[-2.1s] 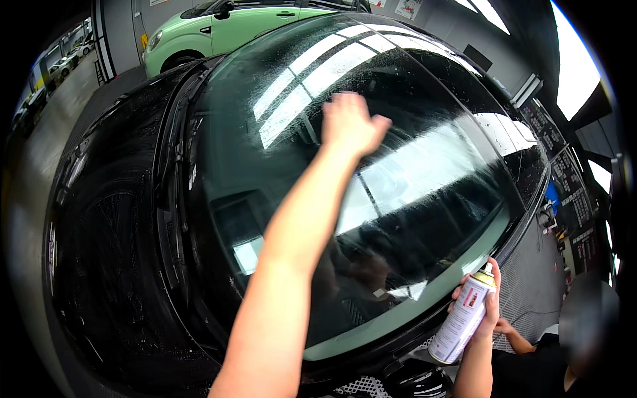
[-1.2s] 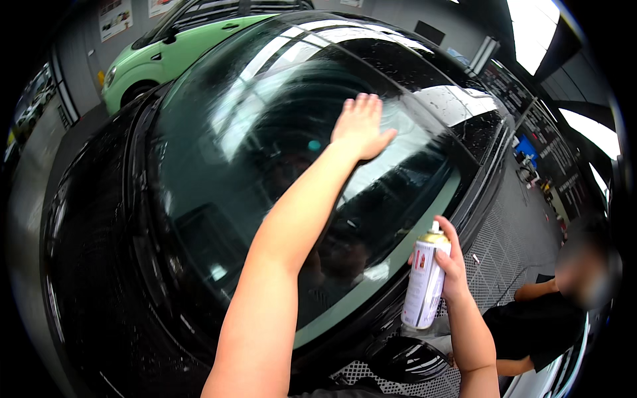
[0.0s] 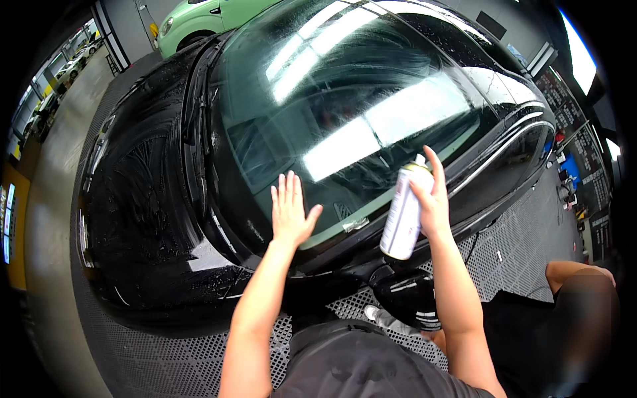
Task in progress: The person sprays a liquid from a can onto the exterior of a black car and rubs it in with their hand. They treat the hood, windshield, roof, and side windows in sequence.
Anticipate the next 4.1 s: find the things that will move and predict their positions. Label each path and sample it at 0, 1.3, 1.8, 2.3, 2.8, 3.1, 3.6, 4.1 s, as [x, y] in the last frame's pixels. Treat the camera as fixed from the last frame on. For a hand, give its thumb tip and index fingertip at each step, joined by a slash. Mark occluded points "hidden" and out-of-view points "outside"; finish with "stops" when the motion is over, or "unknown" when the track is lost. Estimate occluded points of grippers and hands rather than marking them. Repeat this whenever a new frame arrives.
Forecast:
white aerosol spray can: [406, 211] [425, 222] [421, 219] [427, 221] [426, 219] [425, 217] [427, 216] [429, 210]
left hand: [314, 201]/[290, 173] [372, 175]/[361, 143] [360, 159]/[355, 123] [389, 132]/[387, 98] [365, 131]/[370, 100] [360, 127]/[356, 98] [361, 145]/[368, 109] [403, 165]/[427, 141]
right hand: [411, 181]/[425, 149] [454, 205]/[447, 171] [449, 208]/[441, 174] [454, 217]/[443, 180] [454, 215]/[442, 180] [453, 211]/[440, 175] [456, 212]/[439, 175] [457, 217]/[435, 178]

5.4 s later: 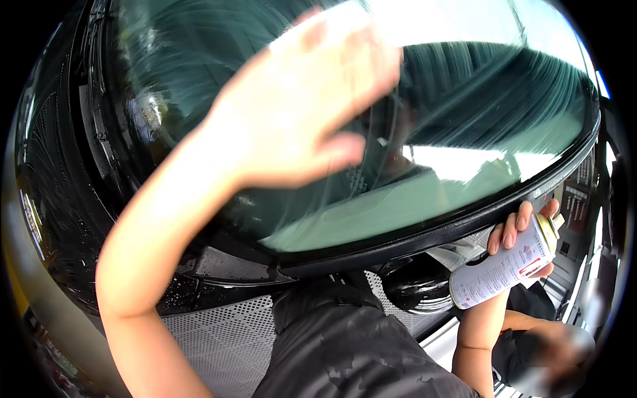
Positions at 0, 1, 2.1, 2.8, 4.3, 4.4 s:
white aerosol spray can: [504, 265] [505, 247] [497, 255] [507, 261] [491, 326] [488, 321]
left hand: [346, 137]/[379, 66] [144, 107]/[115, 108] unknown
right hand: [549, 275]/[553, 193] [549, 252]/[545, 174] [537, 252]/[534, 180] [530, 257]/[520, 175] [500, 328]/[506, 304] [494, 322]/[500, 298]

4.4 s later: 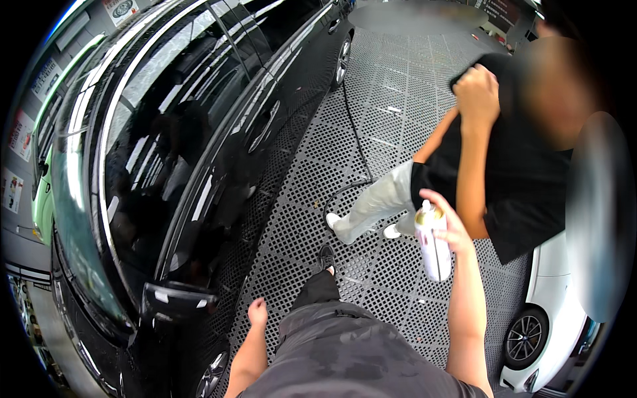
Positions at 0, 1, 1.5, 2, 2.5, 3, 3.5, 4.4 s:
white aerosol spray can: [434, 243] [466, 225] [457, 183] [451, 136] [430, 106] [410, 104] [372, 109] [280, 132]
black car driver's door: [204, 184] [204, 184] [204, 189] [200, 189] [229, 234] [294, 335] [320, 357] [320, 357]
left hand: [264, 301]/[262, 298] [279, 135]/[258, 129] [275, 129]/[261, 134] [286, 138]/[272, 141] [332, 166]/[320, 164] [448, 262]/[434, 277] [365, 183]/[357, 189] [217, 192]/[150, 226]
right hand: [435, 236]/[420, 194] [454, 212]/[454, 208] [449, 186]/[448, 182] [440, 132]/[437, 128] [428, 108]/[425, 108] [398, 105]/[391, 104] [360, 114]/[350, 114] [265, 145]/[249, 146]

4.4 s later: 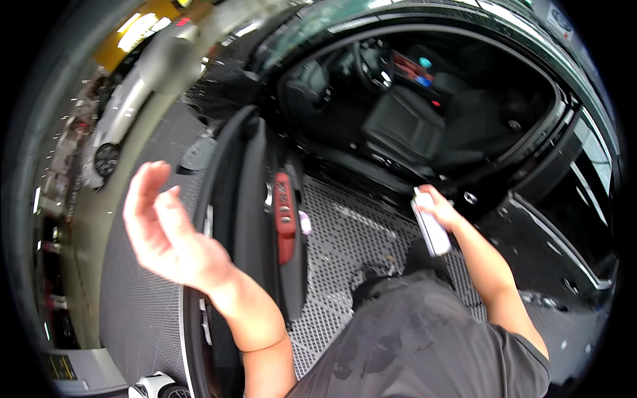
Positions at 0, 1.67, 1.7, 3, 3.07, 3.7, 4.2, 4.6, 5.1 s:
white aerosol spray can: [431, 225] outside outside outside outside outside outside outside [483, 16]
left hand: [174, 188]/[157, 166] [193, 78]/[189, 87] [194, 80]/[190, 88] outside [420, 1]/outside outside outside [454, 1]/outside [411, 15]/[431, 3]
right hand: [416, 209]/[419, 191] outside outside outside outside outside outside/[498, 2] outside/[484, 8] [500, 5]/[518, 22]

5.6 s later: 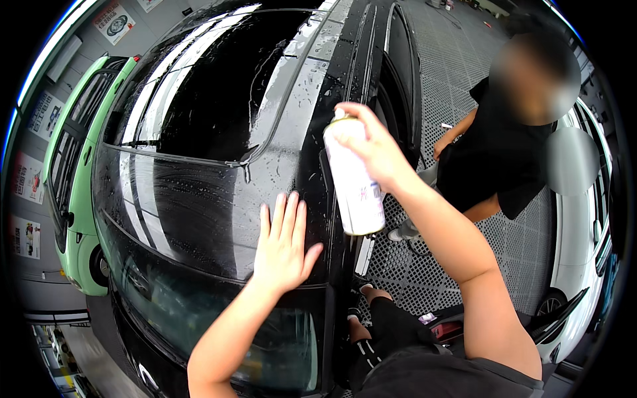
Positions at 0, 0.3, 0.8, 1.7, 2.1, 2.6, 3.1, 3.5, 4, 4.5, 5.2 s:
white aerosol spray can: [353, 174] [391, 194] [394, 253] [383, 274] [410, 267] [404, 283] [411, 279] [394, 276] [346, 268] [362, 254] [384, 254]
left hand: [316, 243]/[296, 200] [321, 105]/[307, 76] [318, 287]/[313, 248] [338, 294]/[321, 245] [356, 95]/[331, 68] [363, 273]/[333, 223] [249, 183]/[216, 167] [176, 191]/[153, 187] [176, 163]/[152, 155] [143, 152]/[127, 152] [150, 165]/[131, 163]
right hand: [334, 140]/[336, 117] [401, 141]/[385, 122] [403, 213]/[385, 185] [386, 235]/[373, 203] [421, 231]/[412, 198] [417, 240]/[400, 208] [423, 239]/[408, 204] [400, 239]/[385, 205] [347, 230]/[337, 195] [360, 194]/[348, 173] [388, 199]/[375, 175]

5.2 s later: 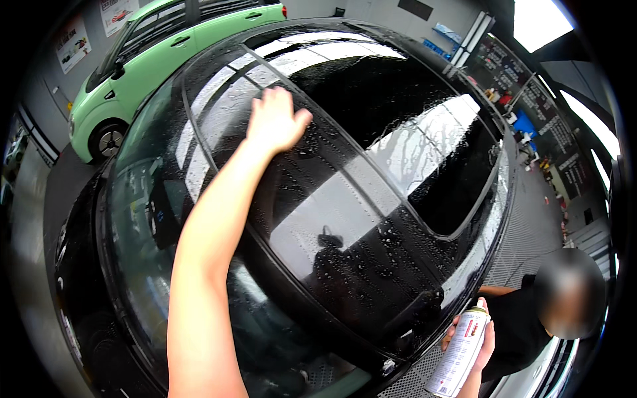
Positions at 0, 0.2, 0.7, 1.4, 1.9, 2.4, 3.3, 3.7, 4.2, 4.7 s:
white aerosol spray can: [459, 353] [452, 358] [444, 375] [458, 366] [459, 362] [407, 386] [203, 273] [351, 311] [408, 338] [413, 335]
left hand: [301, 120]/[278, 94] [271, 151]/[254, 119] [332, 241]/[318, 195] [272, 103]/[251, 92] [303, 198]/[291, 158] [348, 335]/[324, 297] [232, 333]/[199, 316] [208, 224]/[184, 212] [205, 143]/[188, 134] [231, 158]/[206, 139]
right hand: [493, 322]/[483, 300] [490, 324]/[479, 302] [487, 343]/[475, 312] [493, 335]/[482, 312] [494, 328]/[481, 305] [443, 371]/[427, 321] [179, 255]/[189, 212] [353, 298]/[361, 236] [431, 328]/[436, 270] [435, 321]/[440, 267]

